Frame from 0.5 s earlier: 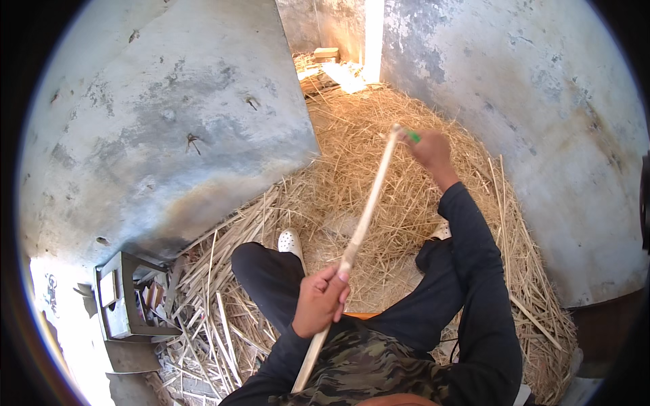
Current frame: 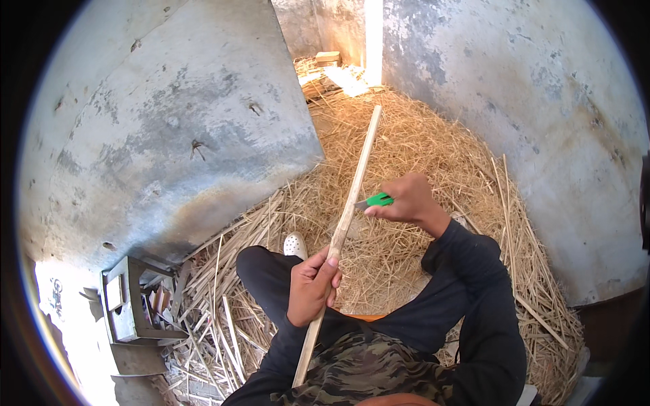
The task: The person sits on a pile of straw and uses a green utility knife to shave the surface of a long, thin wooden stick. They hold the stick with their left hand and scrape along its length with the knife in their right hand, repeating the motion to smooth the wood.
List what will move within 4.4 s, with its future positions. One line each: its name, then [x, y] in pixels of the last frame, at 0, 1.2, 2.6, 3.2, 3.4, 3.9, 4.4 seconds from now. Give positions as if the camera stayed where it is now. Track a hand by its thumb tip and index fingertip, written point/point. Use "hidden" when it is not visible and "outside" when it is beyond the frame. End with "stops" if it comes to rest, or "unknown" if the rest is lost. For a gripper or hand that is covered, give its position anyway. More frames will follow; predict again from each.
green utility knife: [379, 201] [400, 174] [367, 191] [376, 178] [388, 155] [374, 213] [378, 177]
left hand: [335, 258]/[343, 247] [329, 257]/[337, 241] [331, 252]/[345, 245] [331, 257]/[347, 249] [334, 268]/[350, 261] [332, 254]/[343, 247] [333, 259]/[346, 251]
right hand: [368, 209]/[392, 200] [381, 181]/[401, 186] [353, 203]/[381, 199] [360, 194]/[387, 190] [377, 155]/[397, 163] [364, 222]/[389, 210] [360, 196]/[388, 187]

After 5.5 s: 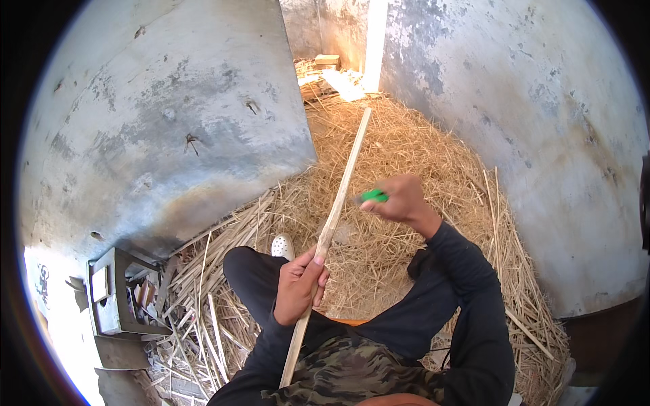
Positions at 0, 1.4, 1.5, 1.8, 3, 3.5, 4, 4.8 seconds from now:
long thin wooden stick: [323, 246] [326, 259] [326, 256] [329, 252] [316, 257] [321, 261] [328, 263] [322, 255]
green utility knife: [375, 196] [413, 153] [405, 159] [360, 213] [369, 204] [347, 222] [361, 199] [349, 223]
left hand: [319, 258]/[329, 245] [319, 277]/[330, 267] [317, 274]/[330, 264] [320, 271]/[333, 262] [311, 278]/[317, 263] [324, 285]/[322, 264] [329, 291]/[325, 271] [317, 281]/[319, 262]
right hand: [364, 202]/[388, 198] [397, 147]/[411, 164] [389, 158]/[404, 171] [345, 228]/[371, 214] [354, 209]/[373, 205] [334, 231]/[362, 221] [348, 208]/[361, 201] [338, 232]/[365, 221]

